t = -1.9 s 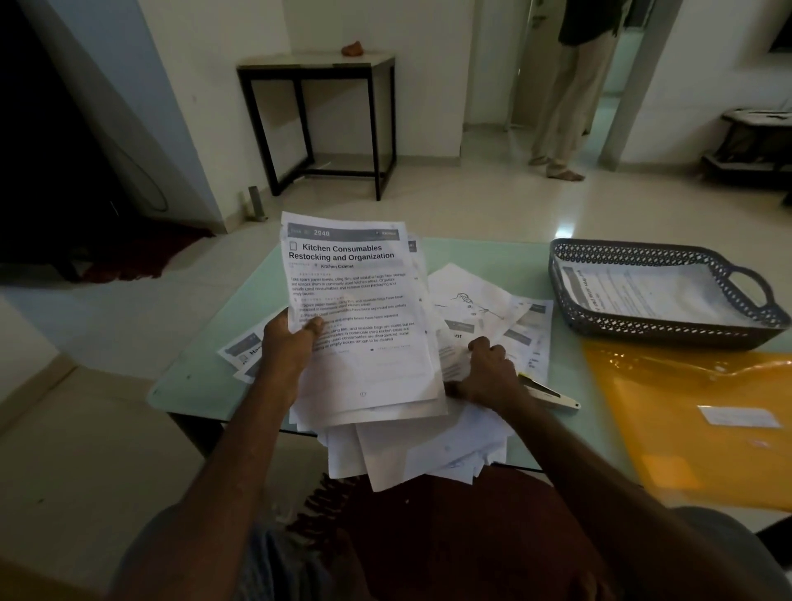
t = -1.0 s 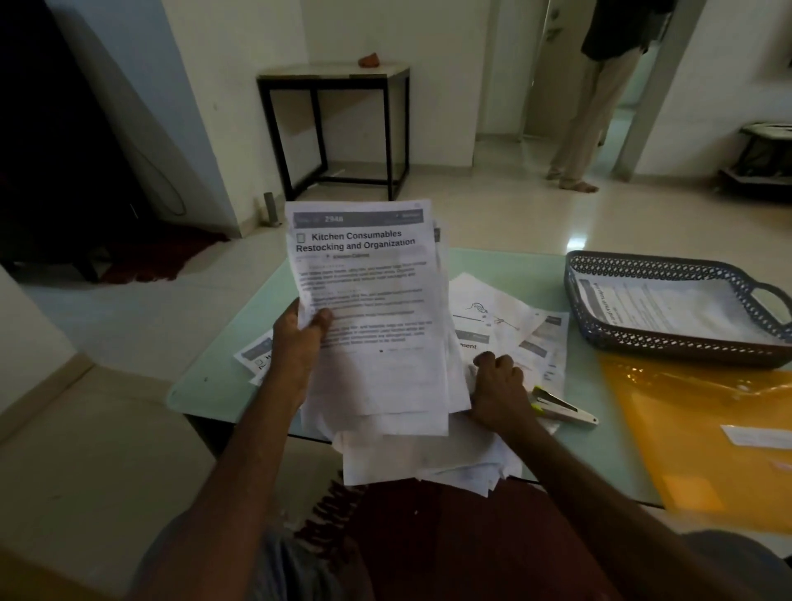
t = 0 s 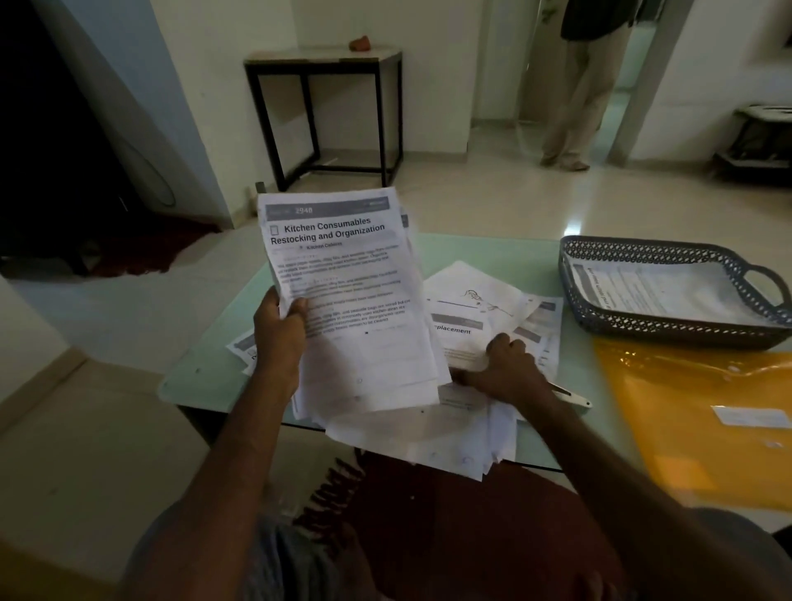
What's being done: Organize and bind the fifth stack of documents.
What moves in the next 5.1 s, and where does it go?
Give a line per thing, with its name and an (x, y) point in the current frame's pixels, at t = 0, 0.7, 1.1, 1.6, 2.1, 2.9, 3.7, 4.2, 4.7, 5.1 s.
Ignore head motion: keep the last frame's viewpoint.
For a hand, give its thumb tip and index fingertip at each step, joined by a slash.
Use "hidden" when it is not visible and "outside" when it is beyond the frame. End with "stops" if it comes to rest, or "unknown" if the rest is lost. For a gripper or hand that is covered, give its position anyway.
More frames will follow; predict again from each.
Kitchen Consumables paper stack: (350, 302) (381, 324) (350, 301) (344, 301) (386, 316) (347, 308) (348, 310) (340, 313) (349, 316) (363, 319)
left hand: (300, 300)/(299, 283) (334, 309)/(334, 292) (301, 297)/(298, 284) (290, 295)/(289, 282) (331, 301)/(331, 287) (294, 296)/(294, 282) (290, 297)/(289, 282) (284, 299)/(281, 286) (295, 301)/(294, 287) (307, 302)/(307, 288)
right hand: (444, 375)/(492, 351) (498, 292)/(493, 287) (463, 318)/(487, 327) (472, 363)/(496, 331) (458, 318)/(457, 312) (466, 355)/(472, 344) (440, 379)/(432, 364) (474, 407)/(449, 369) (471, 372)/(501, 332) (478, 324)/(475, 307)

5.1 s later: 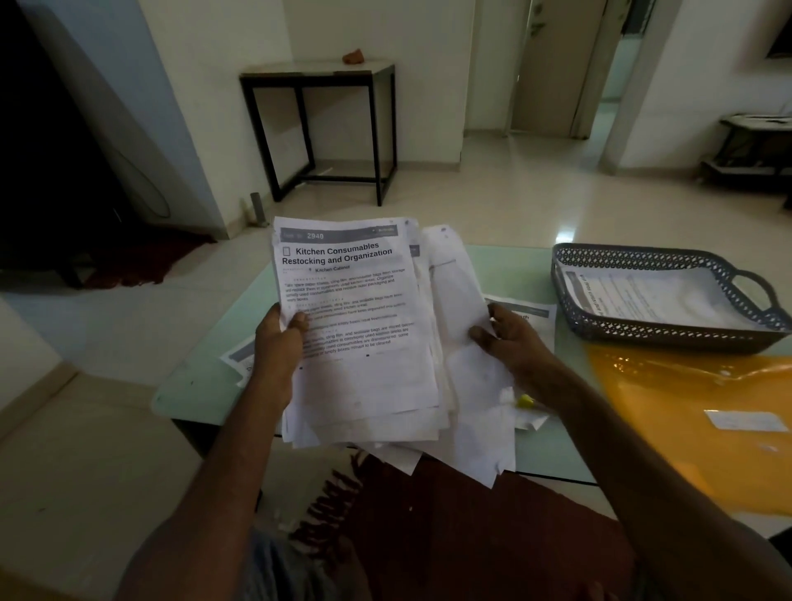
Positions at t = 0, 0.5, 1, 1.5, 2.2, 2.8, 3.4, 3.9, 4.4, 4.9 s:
Kitchen Consumables paper stack: (359, 330) (391, 282) (403, 292) (402, 288) (408, 314) (442, 291) (427, 309) (426, 313) (400, 292) (398, 286)
small white and yellow stapler: (530, 401) (530, 401) (530, 401) (530, 401) (530, 401) (530, 401) (530, 401) (530, 401) (551, 401) (513, 360)
left hand: (302, 313)/(302, 299) (331, 279)/(328, 275) (361, 296)/(358, 293) (362, 308)/(355, 308) (344, 288)/(324, 303) (394, 303)/(387, 293) (414, 348)/(396, 335) (410, 353)/(394, 342) (385, 333)/(369, 328) (386, 330)/(369, 323)
right hand: (473, 334)/(470, 316) (442, 295)/(443, 281) (444, 299)/(443, 291) (442, 308)/(471, 267) (396, 256)/(380, 254) (471, 328)/(475, 310) (453, 359)/(458, 351) (450, 374)/(453, 358) (512, 415)/(530, 377) (478, 365)/(496, 342)

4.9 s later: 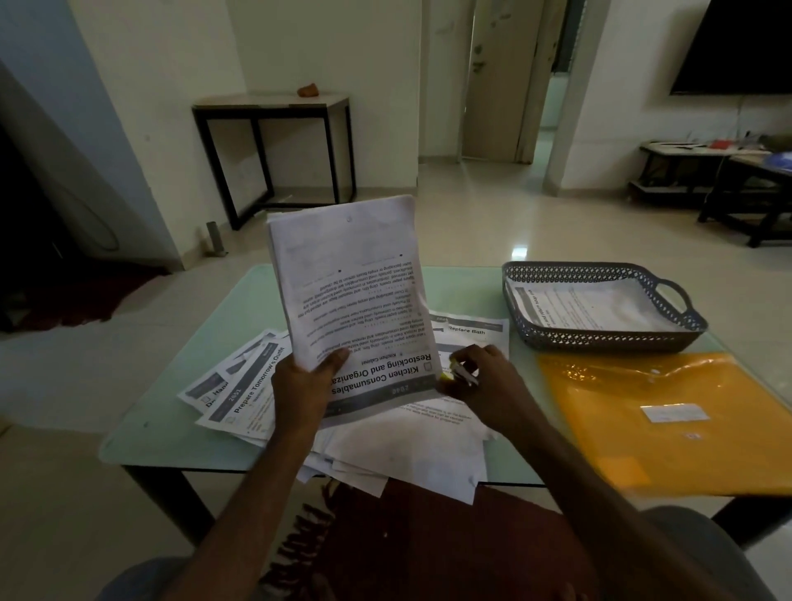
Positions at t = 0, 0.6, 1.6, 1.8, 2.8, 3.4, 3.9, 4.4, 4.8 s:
Kitchen Consumables paper stack: (356, 310) (352, 311) (368, 334) (385, 343) (405, 402) (402, 422) stops
small white and yellow stapler: (460, 373) (444, 377) (494, 398) stops
left hand: (347, 354)/(330, 348) (345, 354)/(326, 340) (353, 362)/(339, 353) (355, 363)/(342, 357) (335, 340)/(332, 337) (344, 352)/(343, 349) (342, 351)/(346, 350) (330, 337)/(347, 346) (341, 346)/(330, 340)
right hand: (437, 381)/(453, 358) (426, 374)/(426, 371) (428, 356)/(421, 326) (340, 367)/(291, 348) (437, 351)/(445, 348) (428, 331)/(448, 312) (441, 326)/(451, 321) (390, 354)/(381, 345) (420, 331)/(435, 309)

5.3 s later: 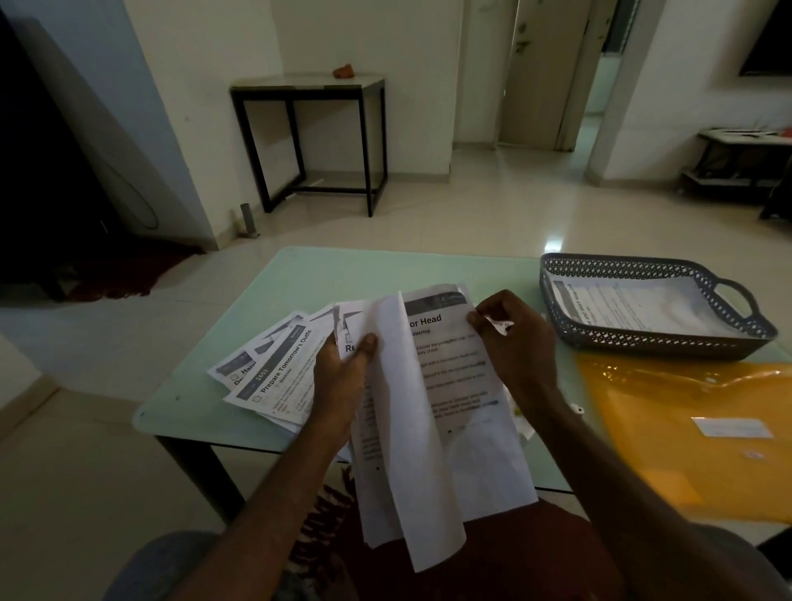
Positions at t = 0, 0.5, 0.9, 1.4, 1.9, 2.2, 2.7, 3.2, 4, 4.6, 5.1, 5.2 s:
left hand: (373, 335)/(360, 327) (351, 308)/(363, 310) (385, 337)/(370, 327) (382, 338)/(370, 330) (377, 335)/(365, 327) (361, 311)/(358, 313) (373, 332)/(361, 322) (370, 332)/(357, 321) (369, 315)/(373, 319) (372, 334)/(361, 329) (371, 332)/(352, 323) (369, 331)/(350, 322)
right hand: (470, 317)/(480, 313) (403, 366)/(388, 345) (448, 333)/(455, 310) (474, 319)/(486, 319) (446, 335)/(450, 328) (390, 372)/(382, 360) (466, 333)/(488, 310) (477, 317)/(483, 317) (398, 364)/(382, 352) (466, 327)/(485, 313) (463, 323)/(461, 293) (462, 320)/(455, 285)

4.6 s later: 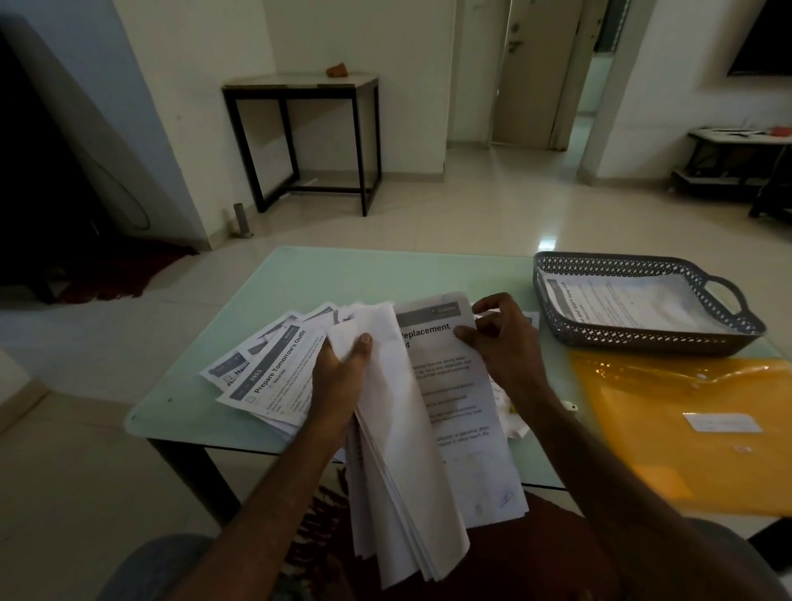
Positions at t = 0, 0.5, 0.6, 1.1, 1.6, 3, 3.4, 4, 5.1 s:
left hand: (366, 335)/(355, 330) (364, 332)/(345, 323) (362, 331)/(343, 323) (342, 309)/(347, 316) (373, 337)/(369, 330) (369, 317)/(366, 319) (365, 345)/(357, 328) (364, 342)/(353, 326) (370, 330)/(363, 349)
right hand: (460, 326)/(478, 313) (456, 322)/(454, 292) (456, 320)/(448, 284) (388, 373)/(378, 339) (409, 358)/(387, 351) (388, 382)/(370, 367) (460, 338)/(477, 321) (460, 327)/(467, 311) (441, 365)/(453, 351)

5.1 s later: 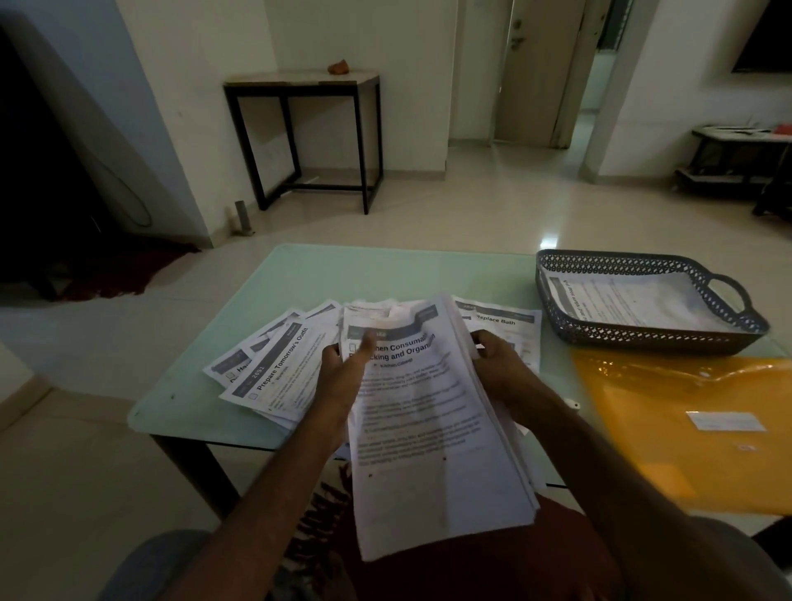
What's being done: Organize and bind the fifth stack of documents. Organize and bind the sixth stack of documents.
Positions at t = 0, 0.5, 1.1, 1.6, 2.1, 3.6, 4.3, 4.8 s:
Kitchen Consumables paper stack: (433, 424) (365, 341) (465, 392) (574, 282) (661, 278) (637, 300) stops
Cold Drink Preparation sheet: hidden (459, 430) (459, 430) (459, 430) (459, 430) (448, 392) (392, 356) (380, 355)
sheet printed with gray boxes: hidden hidden hidden hidden hidden hidden (485, 410) (483, 376)
left hand: (373, 327)/(366, 346) (287, 340)/(273, 335) (367, 329)/(376, 346) (493, 309)/(489, 303) (582, 266)/(561, 263) (399, 383)/(386, 382) (355, 343)/(351, 332) (342, 340)/(336, 329)
right hand: (445, 363)/(456, 349) (438, 350)/(428, 355) (536, 387)/(522, 360) (661, 304)/(659, 298) (726, 299)/(746, 287) (513, 378)/(534, 374) (474, 330)/(479, 348) (510, 366)/(520, 351)

